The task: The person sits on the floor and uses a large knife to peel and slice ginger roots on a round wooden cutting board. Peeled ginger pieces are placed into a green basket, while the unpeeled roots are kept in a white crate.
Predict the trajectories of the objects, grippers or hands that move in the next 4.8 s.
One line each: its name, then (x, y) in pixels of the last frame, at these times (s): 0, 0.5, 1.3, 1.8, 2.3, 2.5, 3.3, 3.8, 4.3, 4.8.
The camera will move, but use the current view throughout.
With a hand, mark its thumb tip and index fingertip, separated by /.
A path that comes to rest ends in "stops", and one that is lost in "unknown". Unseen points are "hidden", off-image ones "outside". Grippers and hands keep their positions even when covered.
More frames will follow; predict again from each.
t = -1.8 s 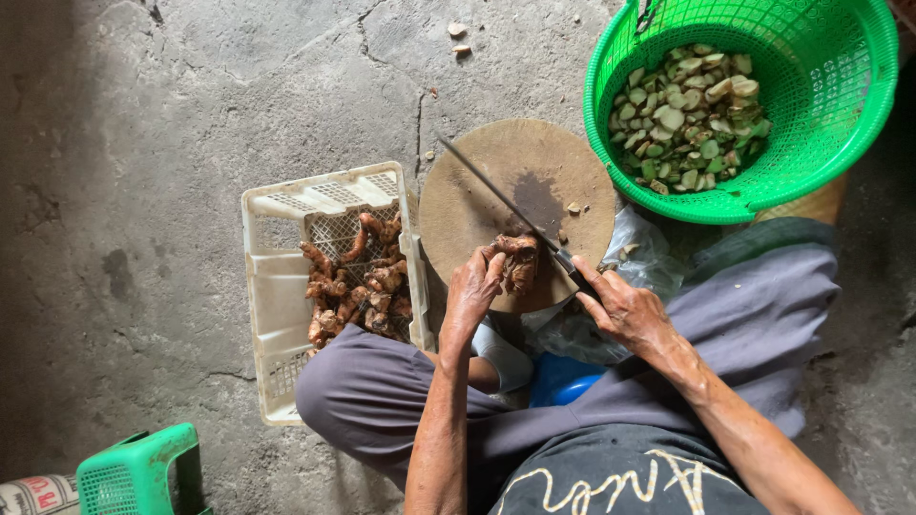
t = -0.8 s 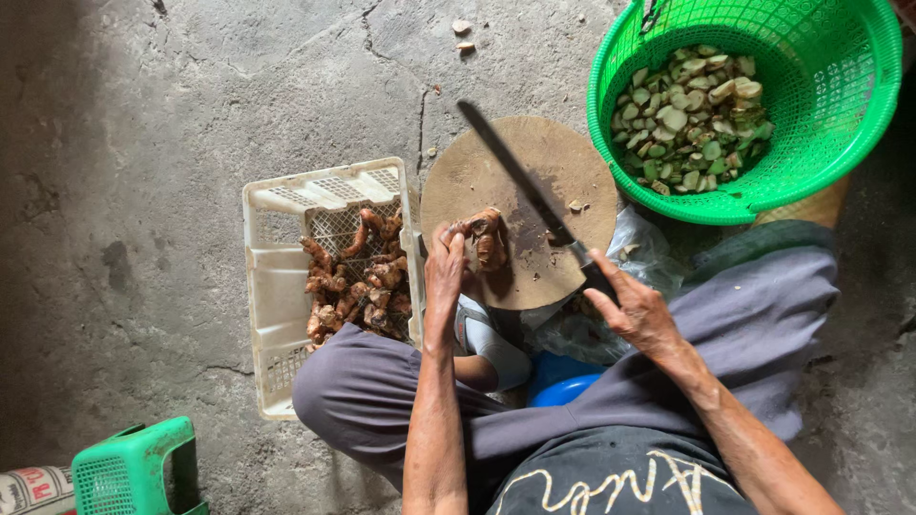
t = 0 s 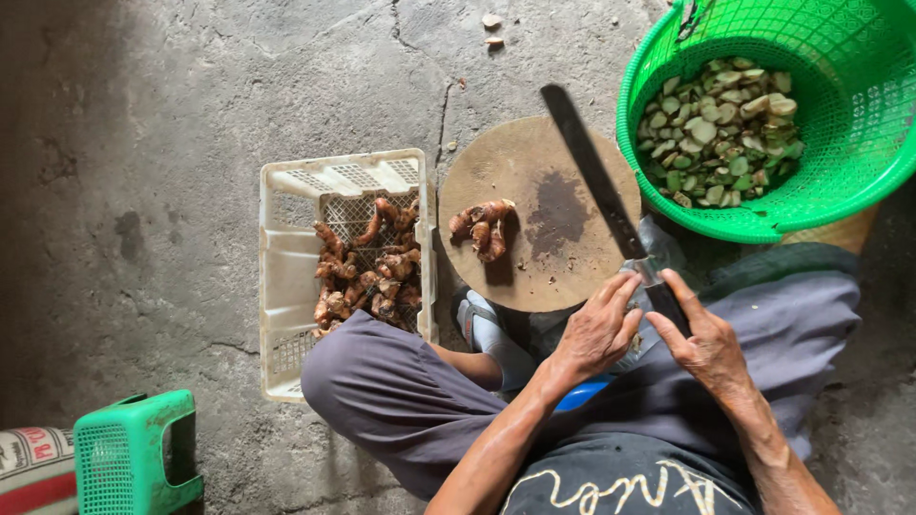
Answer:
large black-handled knife: (613, 207) (568, 231) (538, 216) (543, 216) (546, 207) (541, 193) (552, 206) (540, 210) (540, 214) (536, 220)
knobby ginger root: (484, 227) (481, 232) (533, 244) (530, 251) (527, 255) (535, 259) (529, 255) stops
left hand: (638, 314)/(636, 276) (464, 235)/(449, 213) (529, 255)/(507, 220) (518, 258)/(509, 236) (498, 253)/(503, 245) (504, 260)/(507, 255) (535, 281)/(522, 281) stops
right hand: (654, 320)/(672, 269) (615, 323)/(626, 276) (599, 324)/(606, 276) (600, 324)/(610, 276) (605, 319)/(615, 271) (598, 311)/(608, 265) (599, 303)/(610, 256) (599, 301)/(606, 254) (599, 299)/(602, 255) (593, 304)/(595, 261)

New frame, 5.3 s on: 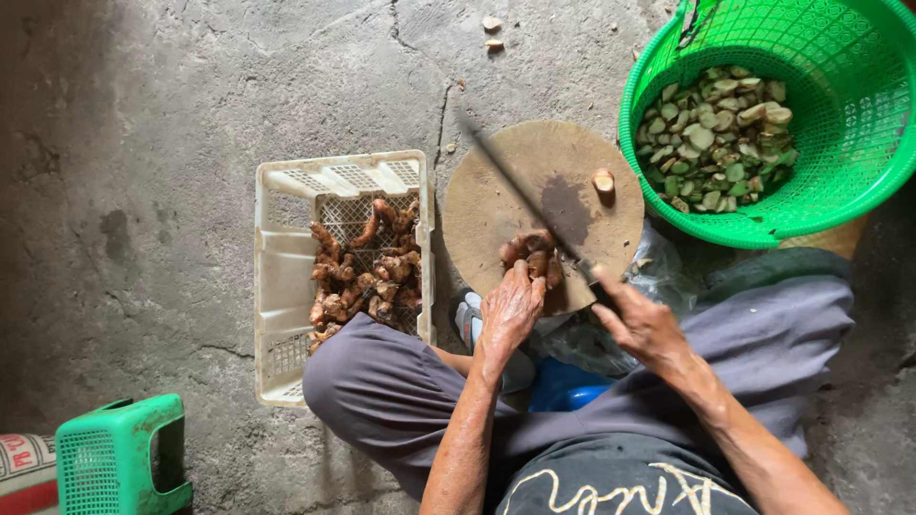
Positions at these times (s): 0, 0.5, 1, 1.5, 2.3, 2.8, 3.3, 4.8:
large black-handled knife: (534, 209) (565, 185) (595, 222) (585, 218) (585, 218) (579, 224) (565, 223) (551, 238)
knobby ginger root: (532, 256) (532, 254) (528, 256) (540, 247) (552, 240) (554, 239) (553, 239) (533, 267)
left hand: (543, 280)/(527, 278) (539, 277)/(523, 274) (538, 276)/(525, 272) (549, 273)/(535, 257) (555, 261)/(539, 261) (556, 255)/(548, 259) (558, 254)/(548, 260) (511, 251)/(504, 255)
right hand: (598, 309)/(603, 264) (616, 304)/(629, 256) (649, 306)/(660, 259) (635, 321)/(650, 271) (631, 323)/(648, 275) (619, 314)/(633, 267) (607, 315)/(619, 266) (607, 315)/(606, 272)

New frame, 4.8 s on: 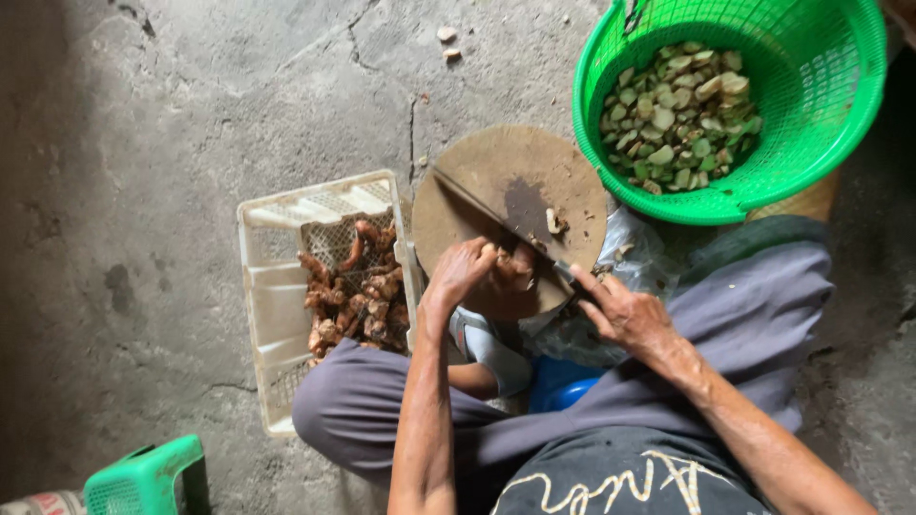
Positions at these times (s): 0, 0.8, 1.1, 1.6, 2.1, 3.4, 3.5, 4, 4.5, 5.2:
large black-handled knife: (518, 236) (636, 170) (551, 221) (512, 191) (499, 188) (499, 235) (499, 235) (639, 143) (533, 236) (513, 214)
knobby ginger root: (510, 266) (475, 251) (475, 251) (499, 243) (502, 242) (499, 246) (499, 246) (493, 250) (498, 240) (506, 245)
left hand: (486, 253)/(480, 258) (624, 276)/(606, 238) (539, 303)/(548, 288) (480, 243)/(468, 241) (484, 244)/(471, 239) (486, 247)/(475, 241) (486, 248)/(473, 241) (479, 250)/(459, 221) (488, 249)/(471, 231) (501, 260)/(486, 240)
right hand: (583, 305)/(576, 263) (677, 298)/(699, 242) (611, 306)/(613, 257) (582, 294)/(583, 248) (574, 290)/(573, 244) (568, 318)/(559, 276) (576, 316)/(561, 277) (676, 249)/(693, 199) (599, 315)/(598, 267) (574, 298)/(572, 253)

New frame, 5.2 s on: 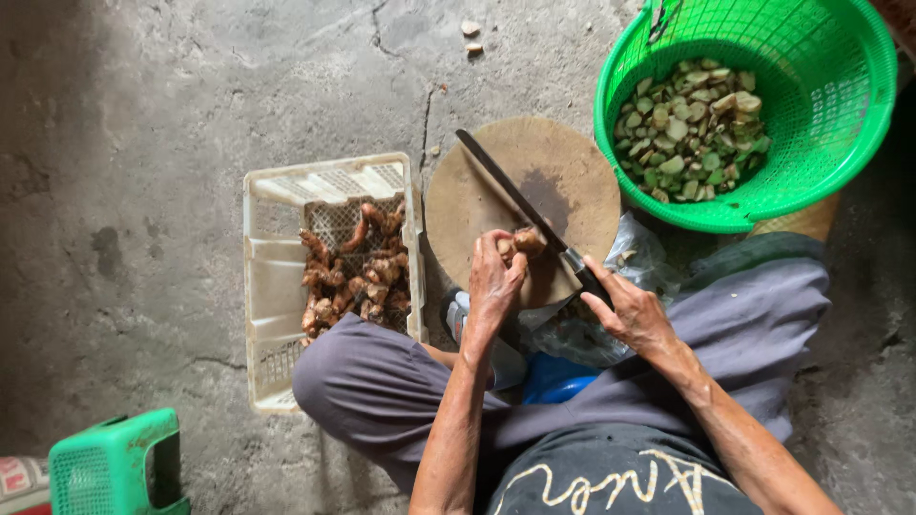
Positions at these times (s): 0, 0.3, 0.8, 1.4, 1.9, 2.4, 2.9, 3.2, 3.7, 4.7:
large black-handled knife: (532, 215) (538, 232) (642, 175) (534, 191) (565, 216) (532, 216) (529, 219) (533, 199) (524, 198) (520, 191)
knobby ginger root: (521, 245) (514, 255) (526, 256) (535, 231) (524, 240) (528, 240) (526, 244) (522, 244) stops
left hand: (515, 259)/(502, 238) (505, 269)/(495, 249) (520, 276)/(511, 250) (523, 246)/(520, 224) (510, 248)/(508, 223) (515, 245)/(514, 225) (510, 251)/(509, 230) (508, 256)/(498, 239) stops
right hand: (584, 302)/(588, 258) (600, 315)/(602, 269) (667, 280)/(690, 234) (600, 294)/(604, 249) (606, 293)/(609, 253) (588, 292)/(589, 249) (590, 303)/(591, 259) (596, 298)/(601, 252) (593, 302)/(596, 257) (594, 303)/(597, 258)

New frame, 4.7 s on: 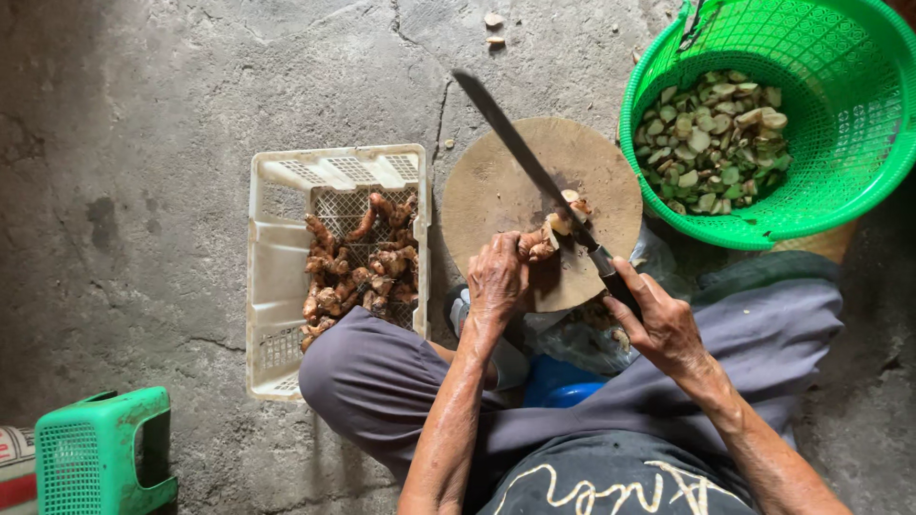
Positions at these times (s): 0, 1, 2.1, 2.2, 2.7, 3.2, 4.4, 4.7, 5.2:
large black-handled knife: (547, 186) (539, 224) (551, 214) (552, 207) (552, 214) (624, 205) (559, 176) (557, 218) (572, 196)
knobby ginger root: (535, 243) (531, 248) (532, 248) (533, 249) (534, 247) (526, 251) (557, 235) (550, 245) (539, 233)
left hand: (522, 260)/(516, 239) (527, 262)/(514, 232) (528, 263)/(515, 243) (527, 263)/(515, 241) (524, 264)/(513, 242) (522, 261)/(509, 243) (544, 259)/(538, 239) (545, 262)/(539, 239) (548, 251)/(539, 222)
right hand: (613, 306)/(622, 261) (602, 311)/(602, 267) (605, 301)/(606, 257) (611, 304)/(614, 259) (607, 306)/(611, 261) (663, 310)/(680, 265) (625, 300)/(634, 255) (614, 298)/(612, 257) (618, 284)/(627, 242)

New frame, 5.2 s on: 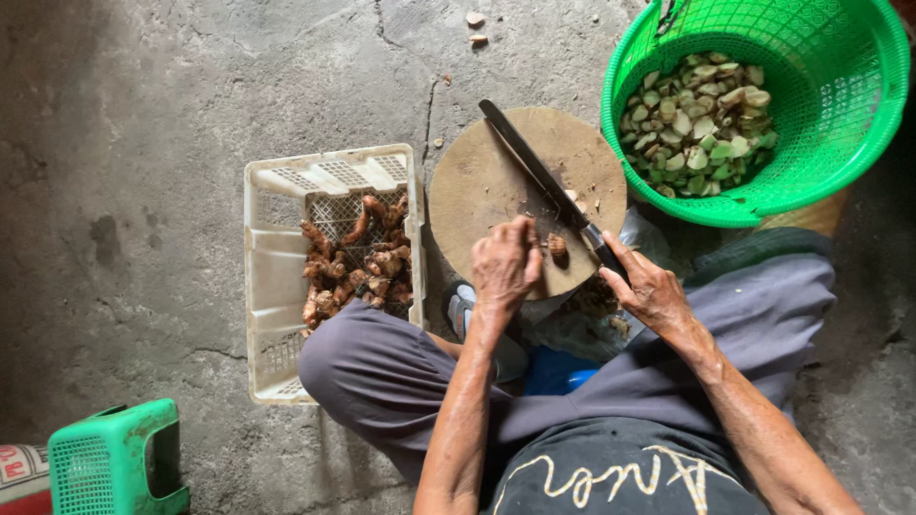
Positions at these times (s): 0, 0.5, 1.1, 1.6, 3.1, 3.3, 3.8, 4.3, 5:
large black-handled knife: (554, 190) (568, 190) (548, 186) (548, 158) (611, 250) (695, 201) (528, 178) (528, 177) (527, 213)
knobby ginger root: (524, 229) (484, 244) (484, 244) (484, 244) (495, 251) (514, 239) (536, 233) (535, 229) (527, 234)
left hand: (533, 246)/(523, 217) (557, 252)/(549, 240) (553, 234)/(546, 218) (551, 232)/(545, 218) (502, 262)/(479, 246) (519, 250)/(503, 230) (527, 250)/(513, 229) (527, 243)/(518, 230) (531, 242)/(521, 230)
right hand: (605, 275)/(611, 233) (622, 290)/(633, 244) (601, 285)/(605, 242) (609, 286)/(619, 243) (668, 352)/(671, 311) (715, 308)/(737, 261) (603, 293)/(608, 250) (601, 294)/(606, 250) (589, 296)/(585, 254)

